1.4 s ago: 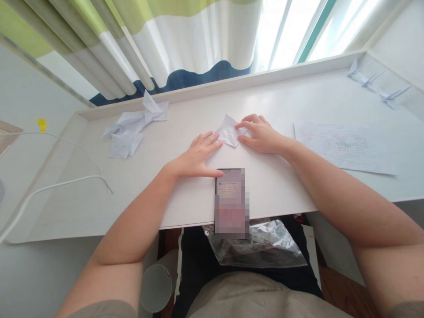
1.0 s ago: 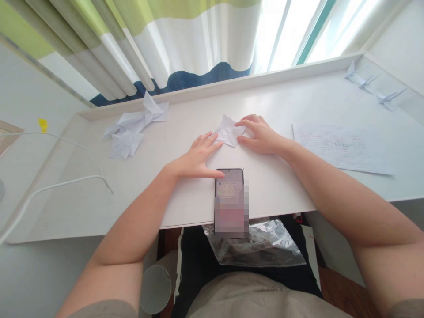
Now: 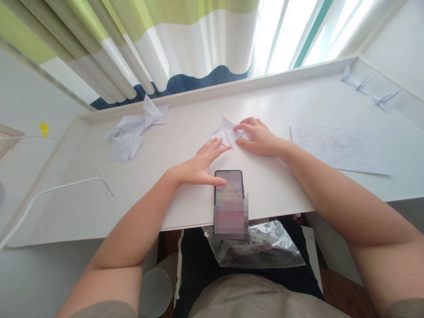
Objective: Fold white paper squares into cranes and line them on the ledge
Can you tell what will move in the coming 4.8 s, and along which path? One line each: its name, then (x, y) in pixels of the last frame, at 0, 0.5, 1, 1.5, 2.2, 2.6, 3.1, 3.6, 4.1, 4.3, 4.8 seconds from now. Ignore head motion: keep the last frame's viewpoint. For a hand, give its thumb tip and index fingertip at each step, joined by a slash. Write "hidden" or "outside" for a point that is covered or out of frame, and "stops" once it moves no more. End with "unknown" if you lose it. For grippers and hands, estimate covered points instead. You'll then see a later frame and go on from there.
left hand: (228, 186)/(232, 148) (227, 177)/(231, 150) (225, 172)/(230, 149) (225, 171)/(229, 143) (214, 142)/(216, 140) (212, 146)/(218, 137) (214, 151)/(217, 143) (213, 144)/(213, 148) (217, 149)/(220, 150) (215, 146)/(213, 150) (215, 143)/(212, 146)
right hand: (236, 141)/(231, 132) (236, 141)/(232, 132) (236, 141)/(232, 133) (236, 141)/(232, 132) (236, 138)/(232, 139) (238, 137)/(230, 128) (237, 142)/(228, 142) (236, 136)/(231, 135) (236, 144)/(236, 147) (237, 140)/(236, 144) (238, 139)/(235, 138)

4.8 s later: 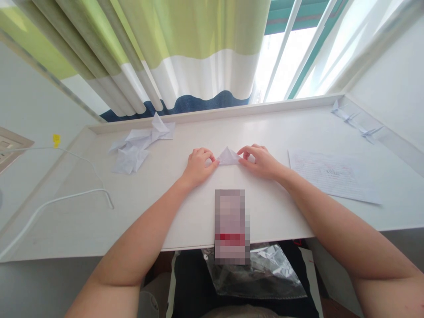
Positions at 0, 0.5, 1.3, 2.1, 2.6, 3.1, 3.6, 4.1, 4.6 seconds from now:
left hand: (218, 162)/(215, 164) (217, 162)/(213, 167) (217, 163)/(224, 161) (215, 167)/(221, 170) (215, 166)/(220, 167) (216, 165)/(218, 160) (218, 170)/(221, 162) (218, 173)/(219, 159) (211, 158)/(212, 163)
right hand: (240, 160)/(237, 159) (238, 162)/(242, 162) (239, 163)/(229, 167) (242, 159)/(236, 155) (242, 159)/(237, 151) (227, 159)/(222, 147) (242, 157)/(233, 159) (234, 159)/(225, 158) (233, 157)/(231, 161)

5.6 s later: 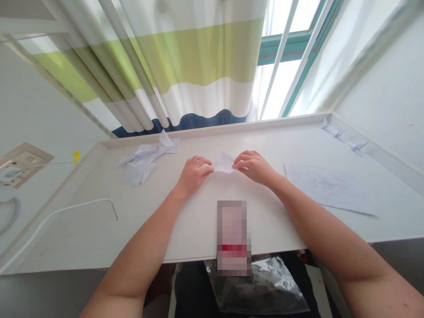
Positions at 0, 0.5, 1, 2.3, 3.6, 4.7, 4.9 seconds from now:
right hand: (236, 168)/(233, 172) (235, 169)/(234, 173) (231, 171)/(237, 173) (234, 172)/(229, 163) (231, 173)/(224, 165) (236, 165)/(229, 162) (227, 174)/(220, 174)

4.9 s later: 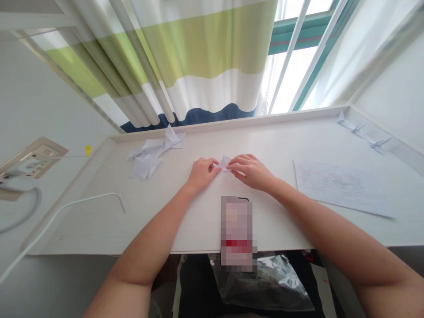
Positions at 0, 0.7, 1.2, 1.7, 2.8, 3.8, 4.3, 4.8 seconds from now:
left hand: (219, 169)/(219, 166) (211, 169)/(218, 163) (215, 172)/(227, 171) (209, 174)/(217, 176) (224, 180)/(228, 171) (224, 180)/(227, 171) (216, 179)/(220, 176) (219, 173)/(220, 166)
right hand: (232, 170)/(225, 170) (233, 181)/(226, 166) (227, 185)/(221, 167) (230, 183)/(226, 167) (236, 180)/(230, 165) (234, 184)/(225, 171) (242, 178)/(233, 164) (242, 166)/(238, 158)

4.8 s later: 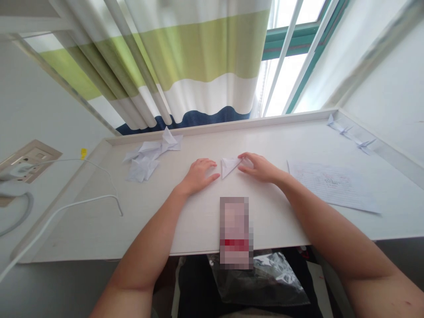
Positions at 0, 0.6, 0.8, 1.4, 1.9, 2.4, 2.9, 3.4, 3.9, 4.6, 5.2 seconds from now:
left hand: (217, 174)/(217, 167) (224, 176)/(225, 164) (224, 176)/(226, 164) (224, 185)/(226, 174) (224, 182)/(226, 172) (221, 181)/(225, 173) (217, 172)/(219, 174) (217, 168)/(212, 174) (218, 170)/(226, 171) (216, 171)/(223, 172) (210, 169)/(215, 169)
right hand: (239, 167)/(235, 159) (235, 167)/(230, 159) (237, 165)/(230, 160) (244, 166)/(242, 169) (245, 171)/(229, 166) (238, 174)/(236, 177) (237, 171)/(232, 173) (237, 167)/(242, 171) (233, 170)/(229, 174) (237, 182)/(231, 167) (243, 159)/(240, 159)

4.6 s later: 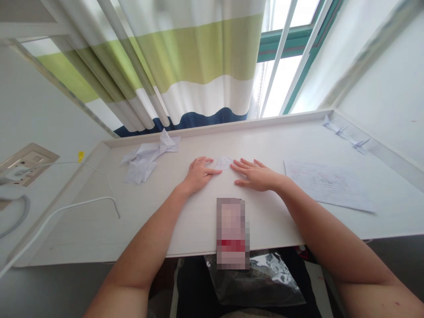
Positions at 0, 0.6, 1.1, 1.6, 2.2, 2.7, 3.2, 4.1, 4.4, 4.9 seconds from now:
left hand: (213, 172)/(221, 173) (208, 170)/(212, 170) (215, 174)/(217, 176) (222, 184)/(226, 172) (216, 165)/(214, 168) (216, 163)/(211, 161) (221, 170)/(218, 159) (218, 164)/(216, 158) (218, 165)/(217, 156) (223, 166)/(222, 162)
right hand: (234, 183)/(228, 168) (240, 160)/(237, 160) (235, 168)/(234, 170) (239, 171)/(227, 171) (233, 160)/(232, 162) (232, 163)/(232, 150) (230, 166)/(229, 157) (228, 165)/(228, 156) (226, 165)/(225, 159) (226, 165)/(227, 161)

